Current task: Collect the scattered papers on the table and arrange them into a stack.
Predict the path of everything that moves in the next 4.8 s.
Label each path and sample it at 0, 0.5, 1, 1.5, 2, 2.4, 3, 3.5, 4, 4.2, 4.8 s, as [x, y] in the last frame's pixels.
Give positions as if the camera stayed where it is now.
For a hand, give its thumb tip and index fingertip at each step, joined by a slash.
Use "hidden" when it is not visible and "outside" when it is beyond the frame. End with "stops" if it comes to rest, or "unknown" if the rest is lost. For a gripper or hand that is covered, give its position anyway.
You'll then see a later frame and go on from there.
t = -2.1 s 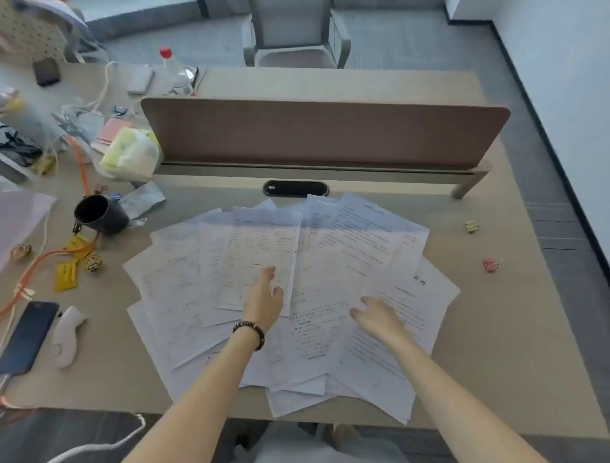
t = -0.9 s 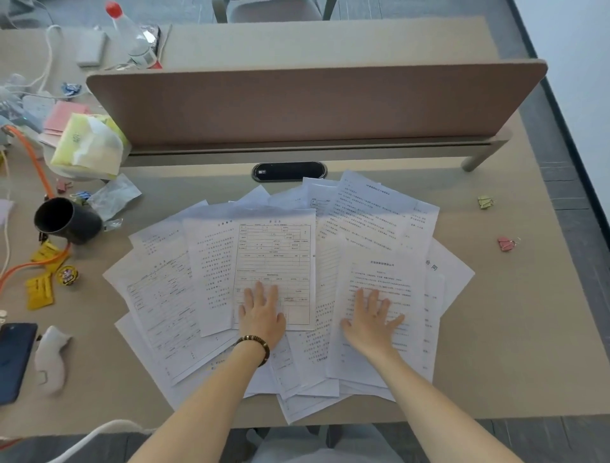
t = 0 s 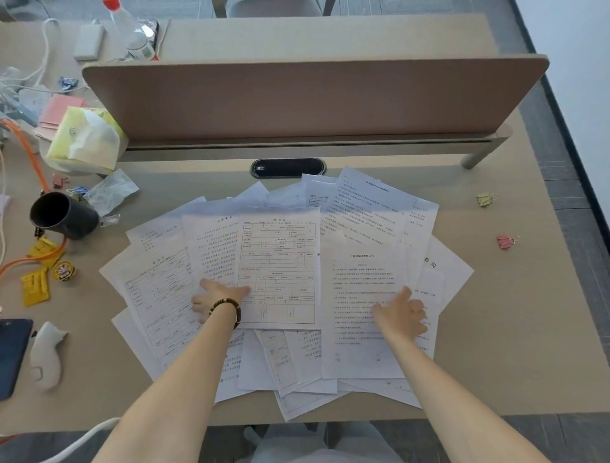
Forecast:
stack of printed papers: [276, 269] [269, 267] [264, 256] [261, 259] [266, 282] [269, 286] [315, 299] [308, 300] [310, 274] [307, 269] [304, 301]
printed text sheets: [364, 307] [357, 308] [333, 301] [325, 302] [332, 301] [345, 243] hidden hidden hidden hidden hidden
left hand: [252, 288]/[204, 286] [240, 292]/[207, 290] [256, 288]/[229, 282] [237, 291]/[239, 292] [251, 313]/[249, 310] [253, 310]/[258, 309] [268, 336]/[282, 318] [281, 295]/[286, 293] [283, 278]/[288, 274] [281, 272]/[286, 268] [271, 327]/[276, 317]
right hand: [377, 307]/[406, 292] [395, 303]/[399, 303] [363, 290]/[369, 298] [348, 299]/[348, 293] [346, 271]/[346, 265] [382, 241]/[364, 237] [353, 298]/[350, 288] [341, 292]/[339, 282] [339, 271]/[339, 267] [337, 259]/[342, 270] [349, 326]/[349, 327]

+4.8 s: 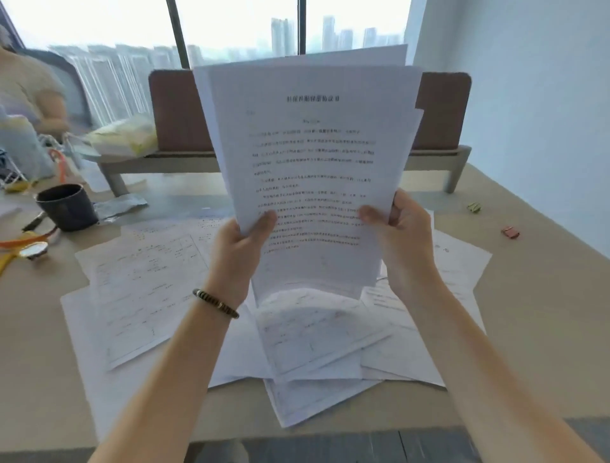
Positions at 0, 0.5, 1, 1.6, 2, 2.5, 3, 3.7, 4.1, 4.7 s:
stack of printed papers: [310, 181] [317, 224] [306, 207] [272, 268] [271, 242] [298, 267] stops
printed form sheets: [315, 334] [315, 334] [315, 334] [311, 329] [351, 235] [363, 247] [354, 241] [374, 243] [376, 249] [383, 246]
left hand: [271, 216]/[279, 208] [282, 249]/[284, 235] [270, 224]/[279, 221] [243, 261]/[245, 273] [245, 239]/[250, 243] [271, 255]/[271, 270] [272, 256]/[273, 270] stops
right hand: [362, 214]/[362, 194] [360, 239]/[356, 226] [347, 245]/[339, 237] [322, 311]/[338, 263] [376, 247]/[379, 254] [369, 249]/[381, 248] [359, 259]/[367, 249] [402, 241]/[408, 241] [400, 258]/[418, 252] [409, 254]/[417, 243]

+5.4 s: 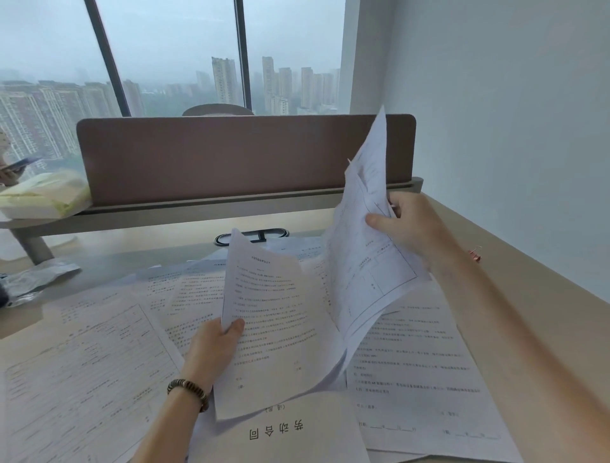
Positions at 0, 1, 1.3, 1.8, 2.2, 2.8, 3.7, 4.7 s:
stack of printed papers: [276, 325] [288, 301] [290, 303] [290, 299] [291, 300] [289, 302] [280, 264] [292, 282]
left hand: [241, 319]/[249, 332] [220, 284]/[247, 285] [241, 311]/[250, 306] [234, 303]/[248, 301] [231, 301]/[245, 299] [224, 291]/[247, 295] [241, 287]/[249, 272] [256, 294]/[263, 291]
right hand: [362, 213]/[365, 210] [358, 279]/[367, 252] [360, 277]/[358, 284] [362, 272]/[371, 273] [363, 282]/[359, 269] [342, 284]/[342, 264] [341, 249]/[341, 236] [340, 261]/[365, 220]

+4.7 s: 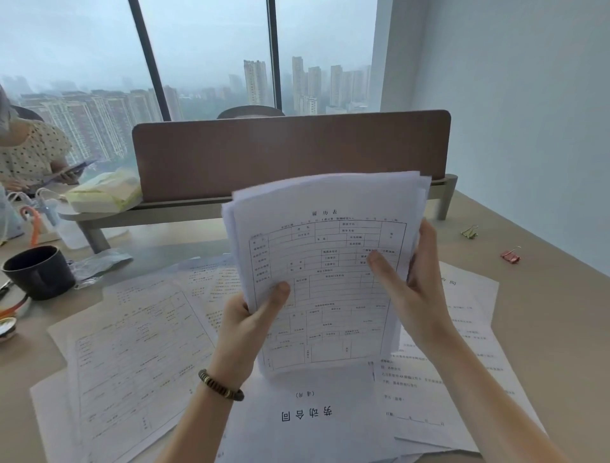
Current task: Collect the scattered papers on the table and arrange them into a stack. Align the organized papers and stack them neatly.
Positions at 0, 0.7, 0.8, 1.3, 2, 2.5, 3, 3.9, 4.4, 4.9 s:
stack of printed papers: [324, 272] [329, 276] [329, 276] [332, 276] [283, 322] [281, 340] [288, 336] [289, 337] [291, 336] [291, 331]
left hand: [290, 282]/[296, 280] [293, 289]/[299, 273] [292, 287]/[300, 272] [297, 292]/[299, 273] [249, 305]/[254, 314] [248, 324]/[249, 340] [252, 321]/[247, 341] [253, 323]/[255, 342] [252, 321]/[253, 340] [254, 320]/[255, 336]
right hand: [370, 253]/[395, 215] [380, 217]/[384, 184] [385, 213]/[389, 178] [367, 279]/[356, 264] [357, 286]/[356, 285] [373, 304]/[388, 300] [361, 311]/[380, 295] [352, 323]/[359, 279] [363, 309]/[378, 278] [370, 295]/[380, 313]

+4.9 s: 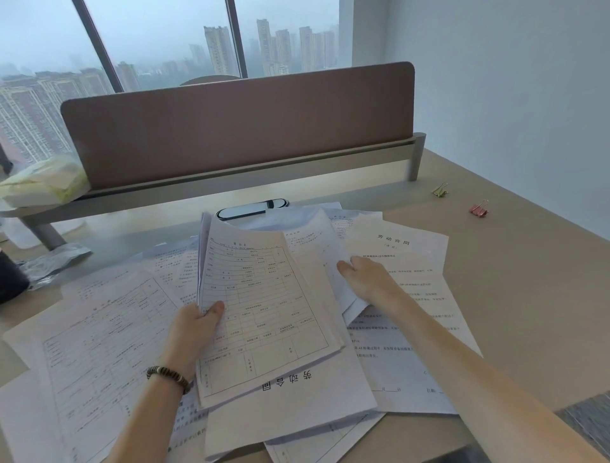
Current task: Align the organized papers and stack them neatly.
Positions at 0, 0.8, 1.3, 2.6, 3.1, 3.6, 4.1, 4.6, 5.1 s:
stack of printed papers: [262, 307] [256, 306] [245, 300] [271, 321] [272, 319] [274, 320] [230, 332] [280, 287] [262, 216]
sheets with contract cover page: [291, 391] [302, 376] [340, 332] [387, 325] [387, 319] [380, 272] [303, 270] hidden hidden
left hand: [222, 301]/[225, 316] [223, 300]/[221, 312] [215, 300]/[219, 298] [237, 311]/[242, 318] [239, 309]/[238, 319] [238, 310]/[241, 314] [223, 287]/[239, 298] [245, 302]/[250, 292] [229, 281]/[232, 261]
right hand: [339, 263]/[349, 280] [321, 336]/[323, 286] [370, 325]/[369, 281] [428, 326]/[439, 320] [420, 293]/[427, 286] [390, 221]/[376, 215] [362, 246]/[356, 238] [328, 294]/[328, 271] [329, 263]/[331, 234]

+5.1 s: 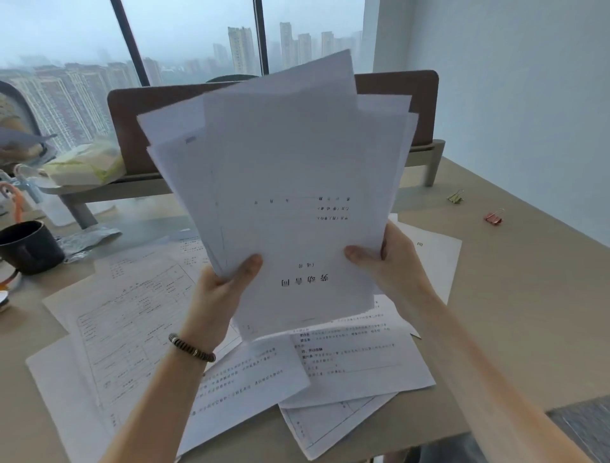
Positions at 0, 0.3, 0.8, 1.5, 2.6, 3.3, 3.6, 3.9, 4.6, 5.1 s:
stack of printed papers: [291, 205] [298, 230] [303, 236] [309, 250] [311, 238] [302, 229] [295, 233] [277, 266] [278, 292] [276, 289]
printed contract pages: [362, 344] [362, 344] [362, 344] [362, 344] [362, 344] [362, 344] [362, 344] [362, 344] [376, 318] [375, 311]
left hand: [257, 262]/[261, 244] [268, 270]/[272, 250] [276, 260]/[272, 238] [276, 264]/[276, 241] [270, 253]/[279, 240] [280, 268]/[278, 246] [271, 258]/[278, 247] [244, 264]/[250, 269] [249, 284]/[247, 294] [249, 281]/[248, 293]
right hand: [349, 254]/[353, 226] [344, 242]/[350, 214] [345, 202]/[377, 152] [381, 161]/[380, 157] [360, 216]/[356, 217] [343, 250]/[346, 248] [337, 262]/[331, 268] [340, 260]/[347, 281] [340, 298]/[370, 259] [361, 286]/[378, 251]

